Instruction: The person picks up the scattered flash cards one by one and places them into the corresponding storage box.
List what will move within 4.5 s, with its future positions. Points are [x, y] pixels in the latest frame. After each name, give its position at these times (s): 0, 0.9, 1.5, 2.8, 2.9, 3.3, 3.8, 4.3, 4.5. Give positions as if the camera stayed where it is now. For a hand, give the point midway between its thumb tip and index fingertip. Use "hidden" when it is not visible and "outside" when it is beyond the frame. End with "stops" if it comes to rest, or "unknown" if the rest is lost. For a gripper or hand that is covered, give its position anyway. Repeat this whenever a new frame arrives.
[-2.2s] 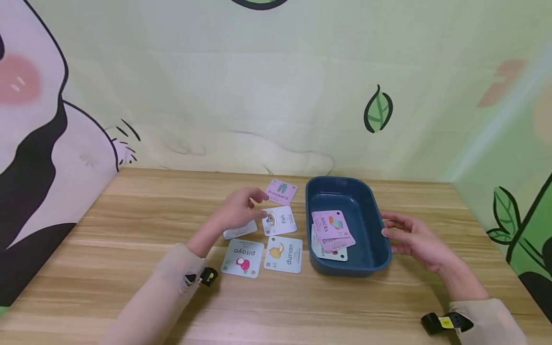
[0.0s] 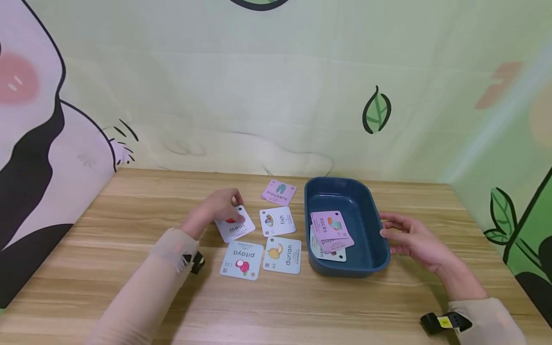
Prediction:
white meat flash card: [235, 223] [230, 221] [230, 216] [271, 199] [278, 197] [300, 199] [323, 204] [328, 209] [327, 209]
left hand: [243, 209] [234, 202] [229, 196] [256, 185] [261, 185] [281, 187] [304, 190] [311, 195] [312, 195]

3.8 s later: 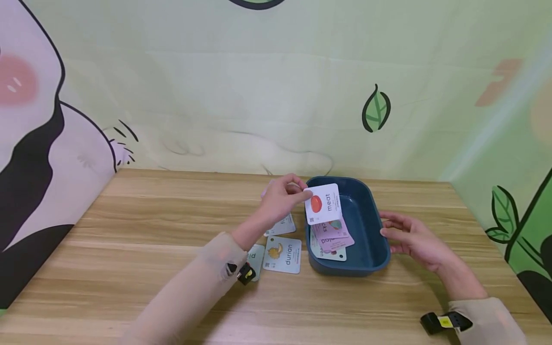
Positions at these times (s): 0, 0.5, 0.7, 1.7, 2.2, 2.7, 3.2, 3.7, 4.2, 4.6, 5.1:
light blue pitaya flash card: [253, 260] [253, 260] [253, 260] [253, 260] [253, 260] [253, 260] [253, 260] [243, 261] [245, 249] [244, 248] [240, 250]
left hand: [304, 190] [311, 194] [312, 194] [305, 192] [281, 200] [257, 221] [239, 239] [238, 243] [238, 235] [236, 235] [233, 234]

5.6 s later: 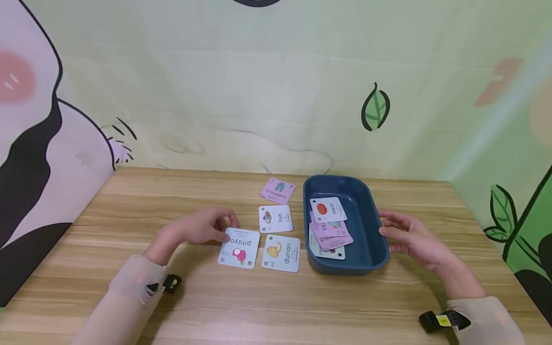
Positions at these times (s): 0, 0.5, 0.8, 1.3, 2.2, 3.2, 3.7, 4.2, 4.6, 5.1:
light blue pitaya flash card: [239, 248] [243, 243] [247, 238] [261, 220] [317, 220] [330, 246] stops
left hand: [233, 229] [235, 223] [236, 220] [246, 208] [293, 209] [313, 228] [311, 224] [300, 214] [288, 226] [273, 237]

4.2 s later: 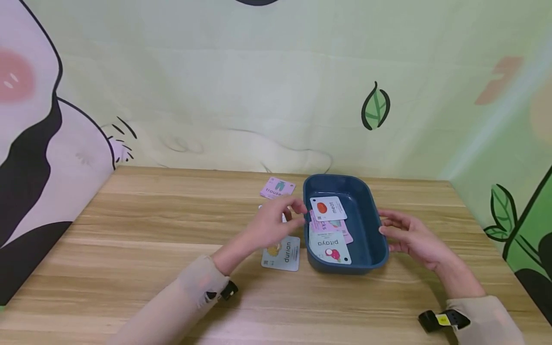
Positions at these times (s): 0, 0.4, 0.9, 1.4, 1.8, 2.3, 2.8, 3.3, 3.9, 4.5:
light blue durian flash card: [281, 253] [281, 253] [281, 253] [281, 252] [280, 252] [280, 251] [280, 251] [282, 245] [280, 228] [275, 202]
left hand: [300, 214] [288, 225] [273, 236] [270, 236] [268, 238] [266, 238] [267, 234] [268, 227] [265, 214] [258, 194]

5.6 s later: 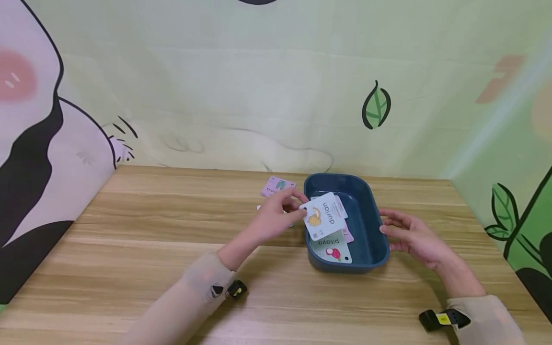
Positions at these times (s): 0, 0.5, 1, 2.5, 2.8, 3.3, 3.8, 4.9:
light blue durian flash card: [323, 216] [328, 232] [328, 240] stops
white fish flash card: [260, 208] [260, 208] [260, 208] [275, 217] stops
left hand: [301, 205] [311, 214] [306, 209] [261, 210] [261, 210] [261, 210] [259, 208] [260, 200]

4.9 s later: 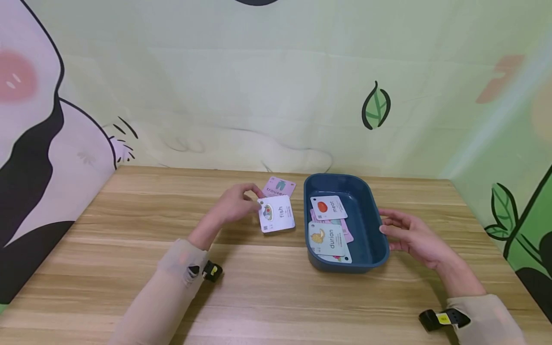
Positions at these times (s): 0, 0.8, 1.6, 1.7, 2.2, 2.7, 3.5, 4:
white fish flash card: [276, 214] [287, 200] [320, 206] [323, 208] [326, 216] [325, 217] [329, 223] [329, 223]
left hand: [260, 201] [267, 193] [296, 197] [300, 198] [308, 200] [310, 202] [290, 196] [276, 200]

